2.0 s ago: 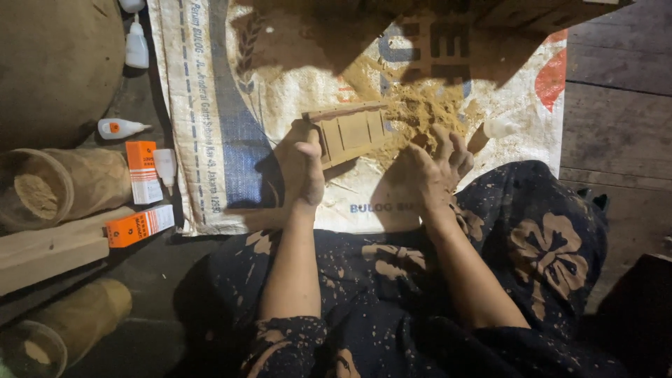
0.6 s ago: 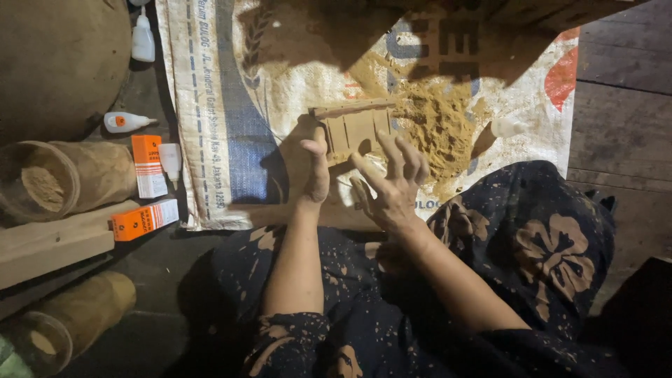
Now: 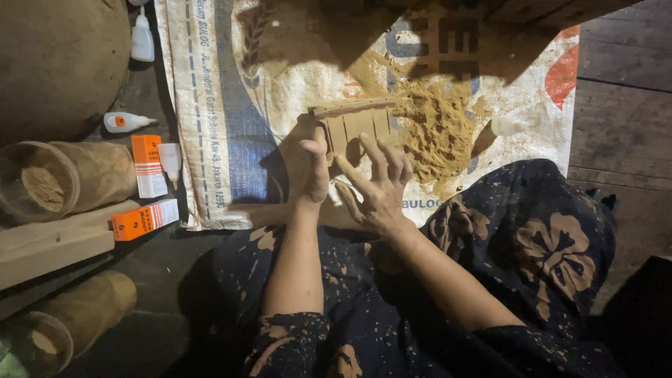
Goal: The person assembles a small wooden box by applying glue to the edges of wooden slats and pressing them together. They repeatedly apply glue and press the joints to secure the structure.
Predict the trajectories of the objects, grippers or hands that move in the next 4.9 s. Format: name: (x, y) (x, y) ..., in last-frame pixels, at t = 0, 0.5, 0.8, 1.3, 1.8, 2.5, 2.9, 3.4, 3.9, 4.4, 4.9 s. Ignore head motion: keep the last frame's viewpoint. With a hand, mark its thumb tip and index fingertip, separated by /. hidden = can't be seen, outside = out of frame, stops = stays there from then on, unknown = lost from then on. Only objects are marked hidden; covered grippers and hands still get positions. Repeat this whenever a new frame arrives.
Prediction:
left hand: (312, 139)/(333, 113) (310, 145)/(333, 115) (310, 144)/(333, 116) (307, 143)/(332, 117) (305, 144)/(330, 119) (302, 146)/(330, 122) (306, 147)/(325, 137) (307, 143)/(331, 149) (314, 144)/(336, 141) (319, 141)/(332, 134) (305, 143)/(340, 117)
right hand: (337, 183)/(338, 161) (335, 181)/(335, 152) (363, 167)/(365, 142) (359, 174)/(355, 157) (345, 179)/(342, 153) (418, 143)/(417, 145) (407, 143)/(410, 147) (350, 164)/(343, 147) (348, 154)/(350, 142) (415, 138)/(414, 134) (405, 146)/(408, 135)

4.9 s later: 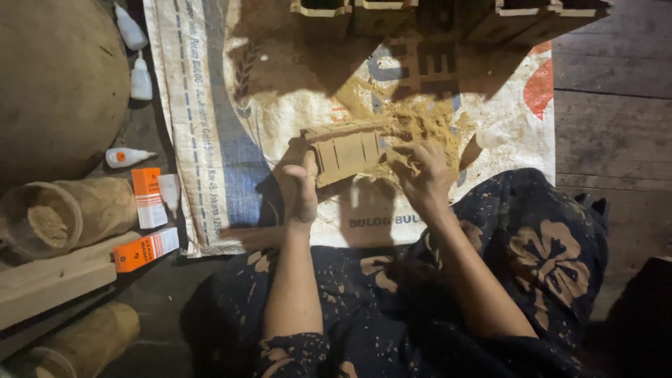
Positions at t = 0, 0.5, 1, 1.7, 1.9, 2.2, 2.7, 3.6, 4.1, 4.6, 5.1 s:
left hand: (293, 166)/(328, 138) (307, 163)/(322, 151) (297, 160)/(319, 143) (285, 167)/(321, 139) (279, 171)/(312, 135) (284, 169)/(316, 134) (291, 169)/(320, 125) (295, 166)/(315, 131) (299, 170)/(318, 135) (296, 161)/(321, 125) (298, 167)/(319, 131)
right hand: (394, 161)/(395, 151) (327, 170)/(337, 145) (421, 156)/(417, 156) (387, 163)/(385, 150) (383, 165)/(381, 149) (377, 153)/(380, 137) (375, 153)/(388, 131) (395, 154)/(398, 142) (383, 162)/(389, 132) (381, 148)/(391, 129) (422, 158)/(413, 151)

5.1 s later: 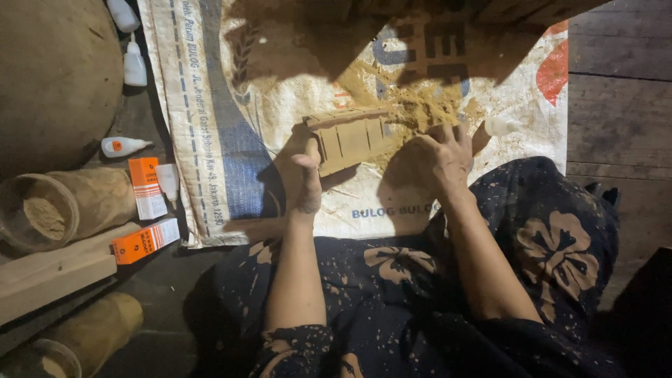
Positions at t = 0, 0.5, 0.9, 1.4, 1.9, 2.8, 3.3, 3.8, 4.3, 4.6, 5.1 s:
left hand: (300, 158)/(321, 119) (297, 167)/(324, 123) (300, 170)/(320, 133) (307, 162)/(323, 130) (312, 153)/(323, 127) (305, 164)/(319, 133) (302, 151)/(325, 118) (307, 154)/(327, 123) (296, 161)/(323, 132) (298, 158)/(322, 129) (309, 154)/(331, 119)
right hand: (428, 147)/(418, 140) (385, 154)/(391, 149) (385, 150)/(388, 131) (394, 123)/(392, 115) (412, 141)/(412, 143) (350, 176)/(343, 166) (351, 173)/(353, 153) (341, 184)/(338, 171) (412, 157)/(413, 156) (358, 154)/(361, 163) (333, 182)/(325, 169)

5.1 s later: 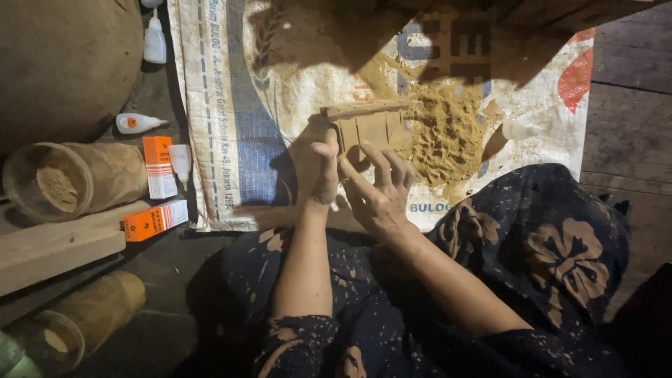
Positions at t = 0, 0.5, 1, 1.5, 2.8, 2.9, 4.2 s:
small white glue bottle: (519, 130) (519, 130) (519, 130) (519, 130) (519, 130) (519, 130) (381, 177)
left hand: (331, 145)/(351, 112) (325, 143)/(343, 115) (323, 149)/(340, 130) (332, 145)/(341, 130) (326, 128)/(348, 130) (323, 132)/(352, 129) (321, 130)/(348, 112)
right hand: (347, 176)/(341, 162) (348, 180)/(346, 158) (428, 156)/(424, 156) (362, 158)/(366, 164) (508, 141)/(530, 142) (513, 146)/(544, 147) (383, 180)/(383, 171)

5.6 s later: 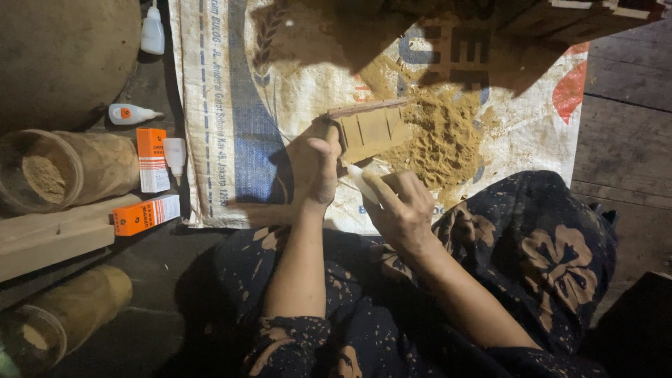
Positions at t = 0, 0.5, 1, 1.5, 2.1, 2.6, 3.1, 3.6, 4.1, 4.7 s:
small white glue bottle: (365, 183) (364, 183) (363, 182) (368, 183) (377, 180) (385, 178) (390, 175) (396, 173) (401, 170) (407, 168)
left hand: (304, 135)/(342, 117) (319, 142)/(351, 116) (318, 138)/(356, 129) (305, 131)/(333, 106) (301, 144)/(329, 119) (319, 136)/(345, 113) (316, 139)/(342, 121) (315, 142)/(343, 128) (313, 143)/(342, 134) (313, 145)/(343, 139)
right hand: (370, 189)/(367, 182) (370, 189)/(367, 183) (370, 188)/(365, 183) (374, 188)/(370, 183) (379, 184)/(379, 179) (384, 180)/(385, 175) (392, 178)/(391, 172) (399, 175)/(397, 169) (403, 171)/(403, 164) (409, 169)/(409, 163)

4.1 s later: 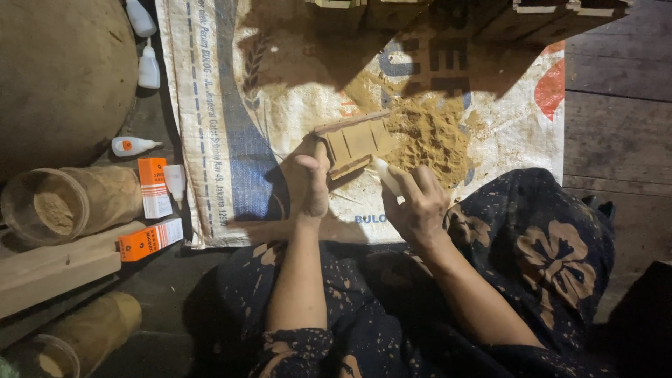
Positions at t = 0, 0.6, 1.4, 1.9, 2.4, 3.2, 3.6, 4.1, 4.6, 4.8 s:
small grooved wooden box: (354, 145) (354, 145) (354, 145) (355, 144) (358, 144) (334, 128) (392, 151) (368, 152) (300, 134) (305, 133)
small white glue bottle: (390, 177) (395, 176) (407, 172) (413, 168) (438, 153) (490, 150) (506, 138) stops
left hand: (303, 159)/(332, 148) (304, 160)/(334, 152) (303, 163)/(328, 154) (304, 163)/(325, 151) (313, 164)/(338, 154) (332, 146)/(348, 152) (382, 189)/(365, 192) (351, 163)/(347, 178) (290, 150)/(307, 155) (294, 157)/(310, 162)
right hand: (392, 179)/(391, 172) (398, 176)/(397, 170) (405, 173)/(407, 166) (414, 166)/(416, 163) (434, 157)/(446, 150) (483, 163)/(512, 138) (448, 129)/(431, 129) (421, 153)/(417, 141) (328, 138)/(337, 103) (352, 119)/(354, 87)

